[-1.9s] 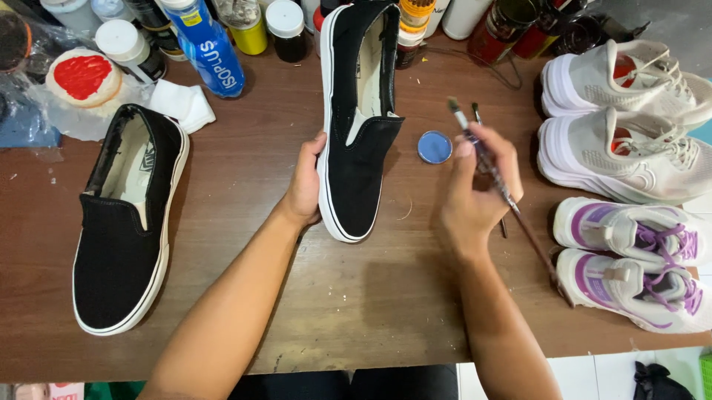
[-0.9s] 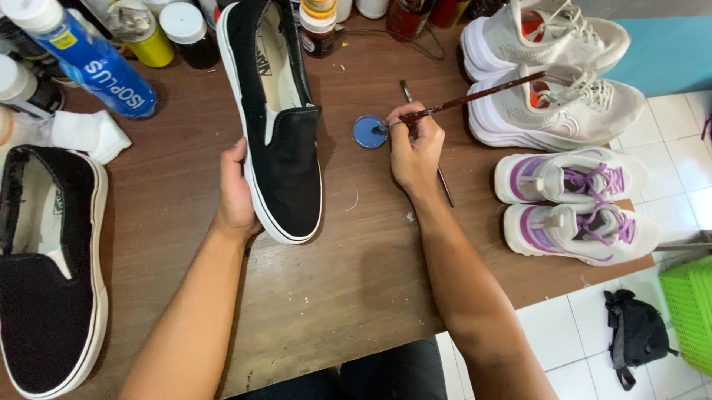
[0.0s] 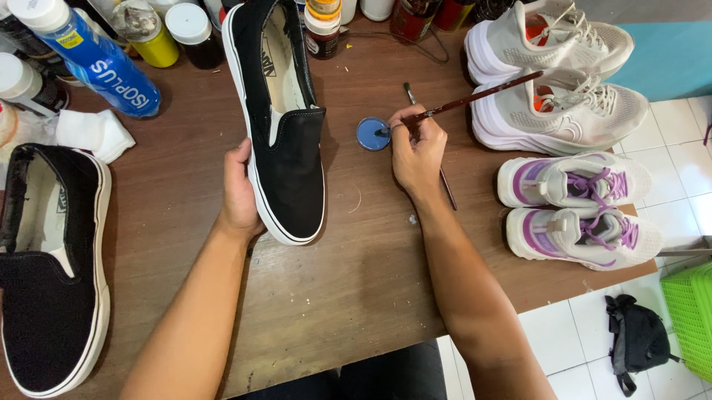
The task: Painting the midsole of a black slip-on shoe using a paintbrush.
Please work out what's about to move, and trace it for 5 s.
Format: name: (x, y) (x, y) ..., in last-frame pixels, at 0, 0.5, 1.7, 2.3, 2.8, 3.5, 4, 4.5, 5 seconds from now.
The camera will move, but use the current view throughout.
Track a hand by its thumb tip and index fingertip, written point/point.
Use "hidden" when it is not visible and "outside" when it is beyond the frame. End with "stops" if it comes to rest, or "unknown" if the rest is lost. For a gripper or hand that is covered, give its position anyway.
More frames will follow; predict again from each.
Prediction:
long red-brown paintbrush: (459, 103) (476, 88) (442, 203) (414, 215) (417, 210) (409, 215) (418, 215) (419, 208) (410, 210)
right hand: (397, 123)/(389, 125) (414, 111)/(408, 116) (340, 175)/(351, 166) (324, 181)/(322, 176) (327, 186)/(320, 182) (329, 180)/(321, 175) (331, 184)/(323, 179) (323, 191)/(317, 187) (316, 190)/(310, 185)

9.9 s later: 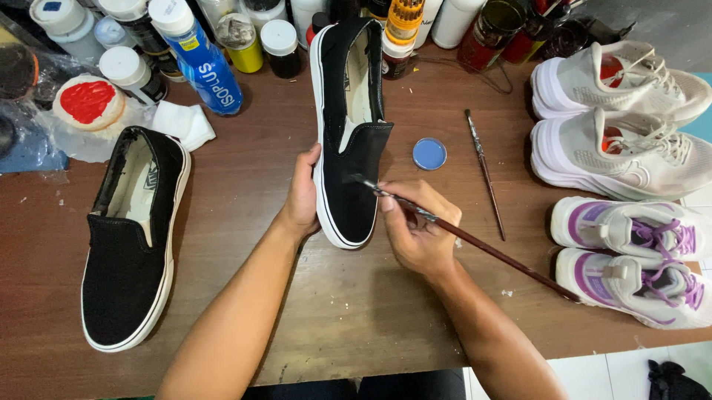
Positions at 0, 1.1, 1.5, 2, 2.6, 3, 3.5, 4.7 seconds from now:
long red-brown paintbrush: (467, 237) (472, 237) (465, 243) (465, 242) (461, 242) (467, 237) (450, 237) (525, 138)
right hand: (385, 197)/(381, 192) (388, 200)/(383, 198) (387, 203)/(379, 198) (383, 205)/(376, 202) (380, 204)/(373, 200) (386, 200)/(380, 196) (379, 193)/(374, 185) (459, 148)/(450, 148)

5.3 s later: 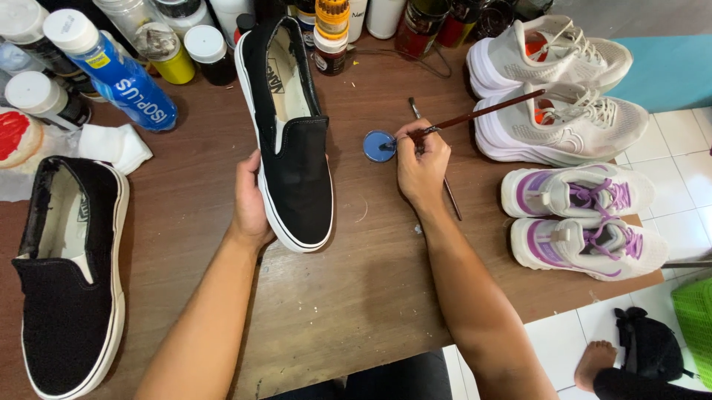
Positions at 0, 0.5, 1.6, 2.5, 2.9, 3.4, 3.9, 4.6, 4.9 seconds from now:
long red-brown paintbrush: (463, 118) (422, 198) (418, 232) (414, 229) (407, 231) (412, 234) (412, 232) (405, 237) (405, 234)
right hand: (404, 139)/(395, 139) (375, 184)/(373, 178) (335, 209)/(329, 205) (333, 203)/(327, 200) (328, 209)/(322, 205) (325, 212)/(319, 207) (329, 208)/(323, 202) stops

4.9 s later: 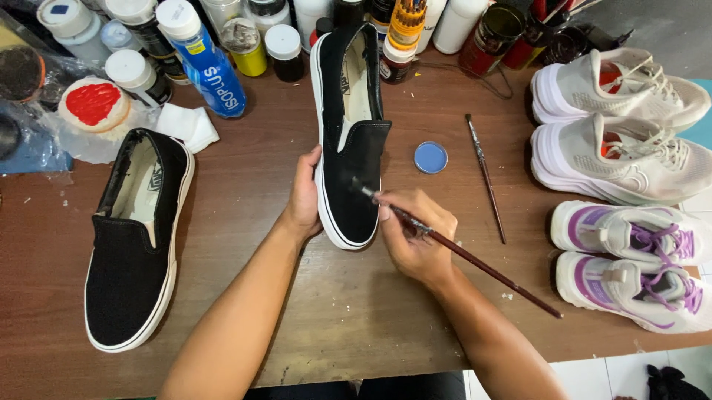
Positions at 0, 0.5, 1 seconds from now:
right hand: (383, 208)/(379, 203) (388, 195)/(383, 189) (381, 205)/(374, 199)

